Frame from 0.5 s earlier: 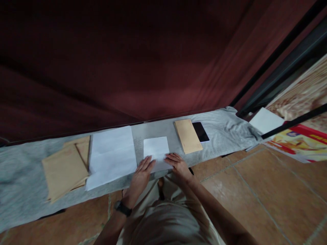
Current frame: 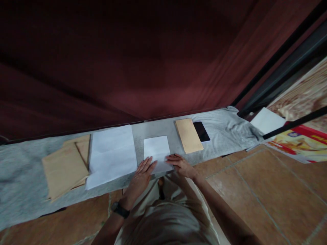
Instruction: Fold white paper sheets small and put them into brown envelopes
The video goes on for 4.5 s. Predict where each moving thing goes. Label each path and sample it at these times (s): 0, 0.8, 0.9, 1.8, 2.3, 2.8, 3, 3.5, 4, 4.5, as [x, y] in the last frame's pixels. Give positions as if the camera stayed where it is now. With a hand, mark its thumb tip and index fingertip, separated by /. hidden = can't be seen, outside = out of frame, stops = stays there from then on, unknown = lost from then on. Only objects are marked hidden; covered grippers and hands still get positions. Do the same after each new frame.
left hand: [148, 173]/[156, 163] [150, 175]/[157, 163] [150, 175]/[157, 163] [156, 172]/[161, 159] [147, 173]/[154, 162] [150, 169]/[151, 165] [149, 164]/[149, 163] [148, 160]/[146, 160] [146, 159]/[146, 160] [146, 155]/[145, 158]
right hand: [175, 166]/[165, 164] [157, 153]/[155, 144] [157, 149]/[156, 141] [164, 164]/[160, 156] [170, 176]/[165, 163] [171, 162]/[171, 165] [169, 157]/[170, 160] [169, 154]/[170, 157] [168, 152]/[170, 154] [167, 149]/[169, 151]

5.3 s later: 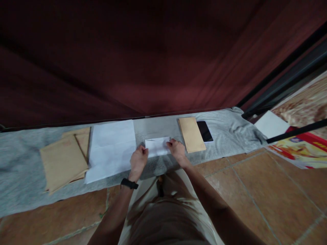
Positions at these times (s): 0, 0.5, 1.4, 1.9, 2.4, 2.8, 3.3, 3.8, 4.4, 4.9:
left hand: [146, 149]/[146, 152] [147, 149]/[145, 149] [148, 147]/[145, 148] [148, 147]/[145, 147] [154, 151]/[156, 143] [163, 155]/[159, 144] [161, 158]/[159, 147] [160, 159]/[158, 147] [158, 157]/[158, 147] [158, 150]/[156, 140]
right hand: [168, 144]/[170, 145] [167, 142]/[171, 142] [161, 148]/[161, 141] [159, 151]/[161, 141] [161, 151]/[161, 141] [162, 151]/[161, 142] [166, 149]/[167, 140] [160, 150]/[159, 142] stops

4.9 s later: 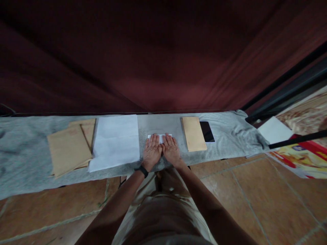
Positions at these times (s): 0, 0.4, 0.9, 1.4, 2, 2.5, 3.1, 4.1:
folded white paper sheet: [160, 142] [161, 142] [161, 142] [162, 143] [160, 142] [159, 143] [158, 137] [156, 149]
left hand: [159, 146]/[158, 137] [160, 145]/[154, 136] [160, 145]/[153, 136] [158, 145]/[153, 136] [165, 157]/[163, 147] [163, 161]/[161, 150] [158, 159]/[154, 146] [162, 153]/[164, 142]
right hand: [163, 145]/[163, 137] [169, 145]/[170, 136] [167, 145]/[169, 136] [168, 147]/[170, 138] [173, 146]/[174, 139] [165, 141]/[164, 134] [166, 134]/[163, 131] [157, 147]/[156, 140]

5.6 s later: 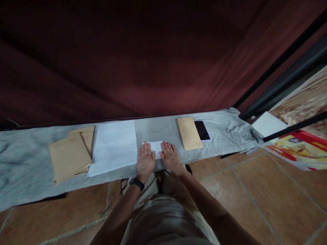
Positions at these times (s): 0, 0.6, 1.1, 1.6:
folded white paper sheet: [154, 150] [154, 150] [154, 150] [154, 138]
left hand: [153, 153]/[150, 143] [161, 165]/[157, 153] [158, 167]/[149, 155] [148, 163]/[141, 150]
right hand: [161, 154]/[162, 145] [165, 153]/[165, 144] [165, 146]/[162, 139] [167, 134]/[162, 133]

